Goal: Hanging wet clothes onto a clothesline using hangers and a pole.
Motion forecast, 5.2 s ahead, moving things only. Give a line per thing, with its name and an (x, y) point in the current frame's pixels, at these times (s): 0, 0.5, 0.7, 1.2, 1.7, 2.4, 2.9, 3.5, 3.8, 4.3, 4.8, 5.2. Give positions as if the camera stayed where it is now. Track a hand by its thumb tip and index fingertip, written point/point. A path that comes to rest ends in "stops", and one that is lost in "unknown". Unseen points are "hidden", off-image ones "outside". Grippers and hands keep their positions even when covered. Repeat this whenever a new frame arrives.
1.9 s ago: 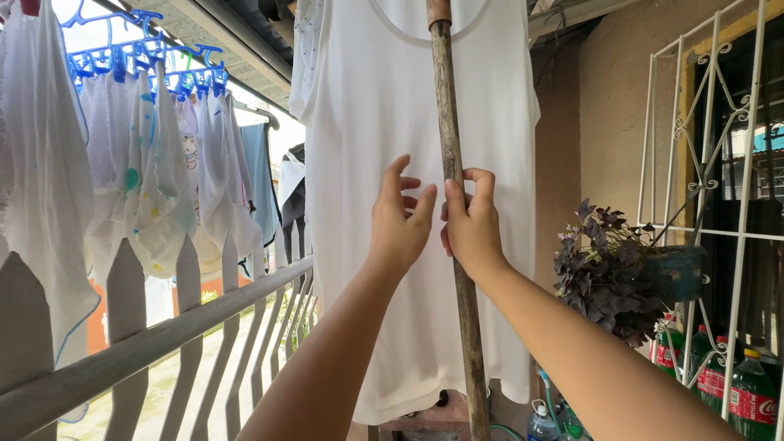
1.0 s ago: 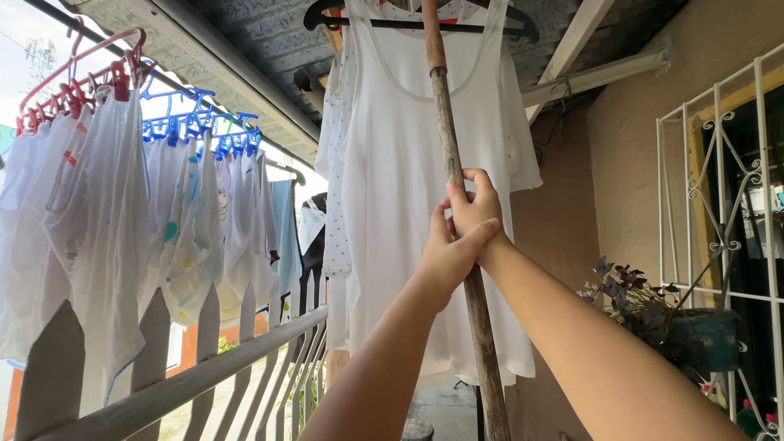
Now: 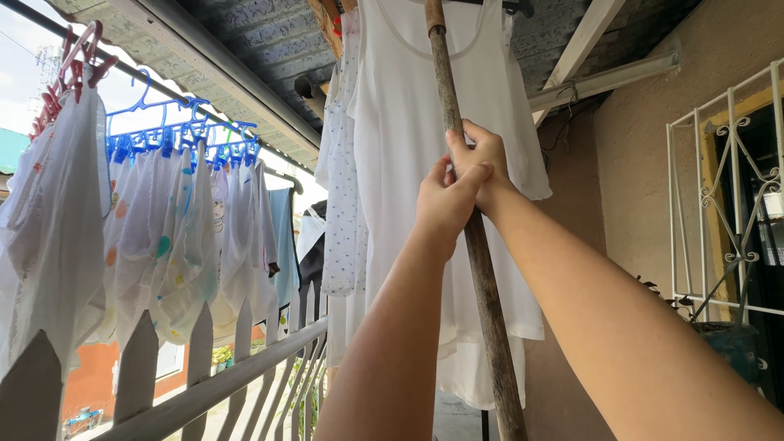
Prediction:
wooden pole with pink forked tip: (466, 184) (465, 194) (482, 200) (568, 275) outside outside hidden hidden hidden hidden hidden hidden
white tank top on a black hanger: (429, 147) (405, 139) (390, 136) (390, 136) (390, 136) hidden hidden hidden hidden hidden hidden hidden
left hand: (487, 168)/(451, 156) (484, 202)/(438, 181) (501, 234)/(446, 201) (531, 293)/(528, 279) outside outside unknown
right hand: (449, 133)/(448, 145) (453, 150)/(450, 145) (473, 172)/(468, 159) (549, 255)/(555, 232) (716, 425)/(711, 402) outside unknown

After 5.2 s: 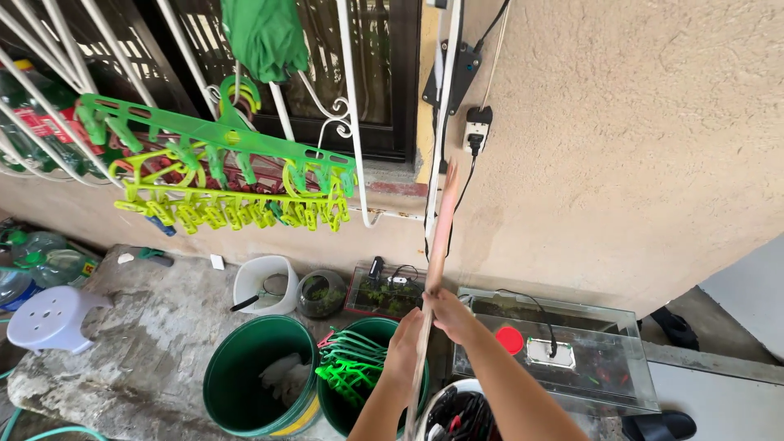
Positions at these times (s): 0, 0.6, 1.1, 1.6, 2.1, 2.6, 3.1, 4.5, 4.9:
wooden pole with pink forked tip: (429, 312) (361, 265) (303, 234) (311, 223) (314, 224) (214, 278) stops
wet white tank top: (284, 376) (284, 376) (284, 376) (284, 376) (284, 376) (284, 376) (284, 376) (262, 376) (260, 383)
left hand: (419, 316)/(419, 312) (345, 243)/(356, 233) (286, 229)/(270, 199) (296, 223)/(282, 198) (275, 254)/(259, 232) (199, 268)/(202, 255) (147, 343)/(152, 335) (194, 386)/(188, 371) (174, 381)/(177, 371)
right hand: (425, 296)/(426, 295) (348, 238)/(348, 234) (272, 194)/(279, 196) (287, 189)/(298, 185) (289, 225)/(305, 184) (228, 254)/(222, 216) (152, 314)/(145, 312) (235, 384)/(234, 359) (236, 393)/(234, 394)

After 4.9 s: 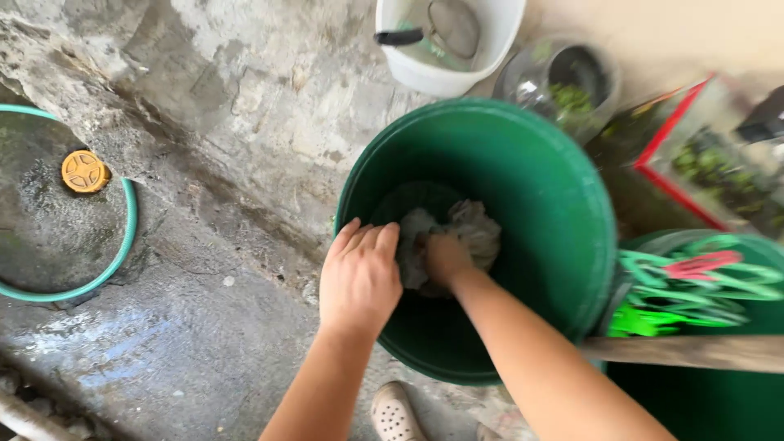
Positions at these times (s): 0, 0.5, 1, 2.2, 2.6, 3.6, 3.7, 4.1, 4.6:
wet white tank top: (451, 243) (427, 255) (513, 216) (611, 200) (559, 286) hidden hidden hidden hidden
left hand: (388, 250)/(392, 228) (432, 303)/(385, 179) (455, 222)/(471, 117) outside (655, 219)/(621, 213) unknown
right hand: (424, 254)/(417, 249) (499, 276)/(488, 282) (690, 193)/(589, 195) unknown

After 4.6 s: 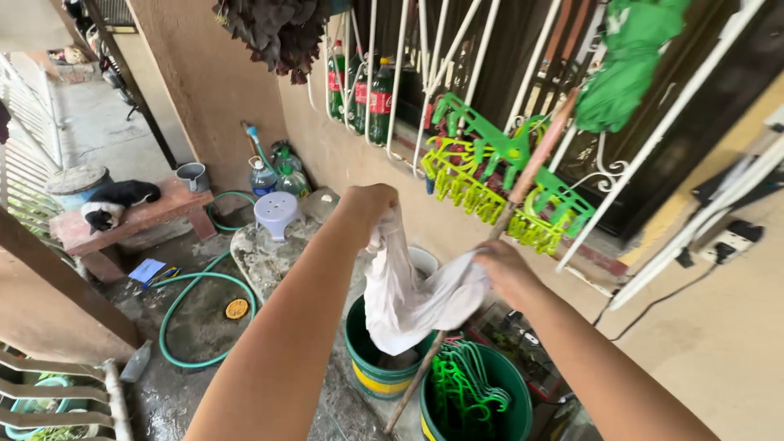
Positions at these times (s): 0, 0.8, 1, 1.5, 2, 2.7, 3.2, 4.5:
wet white tank top: (407, 304) (417, 289) (415, 273) (416, 260) (435, 238) (374, 261) (374, 229) (420, 260)
left hand: (394, 202)/(390, 210) (425, 132)/(426, 140) (422, 129)/(414, 140) (434, 112)/(441, 116) (394, 133)/(384, 111) (365, 56)/(352, 107) (352, 66)/(361, 73) (423, 182)/(418, 162)
right hand: (474, 257)/(472, 252) (505, 170)/(496, 182) (531, 136)/(528, 166) (524, 107)/(462, 137) (496, 168)/(495, 150) (493, 156)/(507, 102) (411, 184)/(416, 157) (474, 132)/(472, 97)

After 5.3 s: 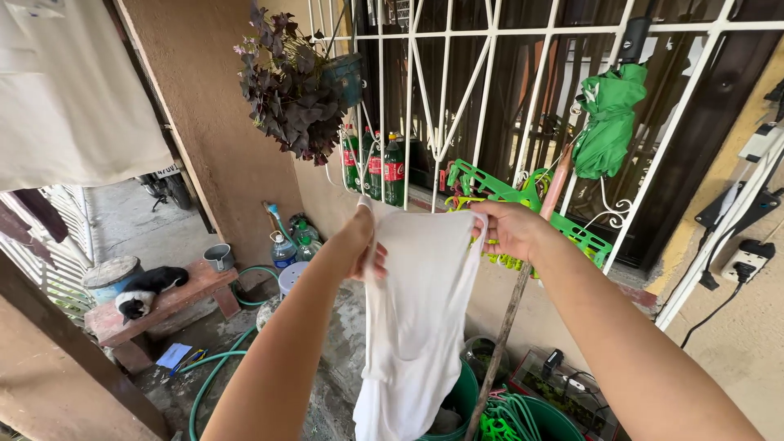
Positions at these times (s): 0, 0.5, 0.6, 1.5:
wet white tank top: (414, 325) (409, 341) (412, 335) (404, 341)
left hand: (362, 205)/(381, 245) (372, 205)/(368, 172) (369, 212)/(362, 186) (329, 212)/(314, 190)
right hand: (475, 206)/(473, 211) (463, 251)/(473, 272) (470, 264)/(477, 285) (486, 196)/(471, 203)

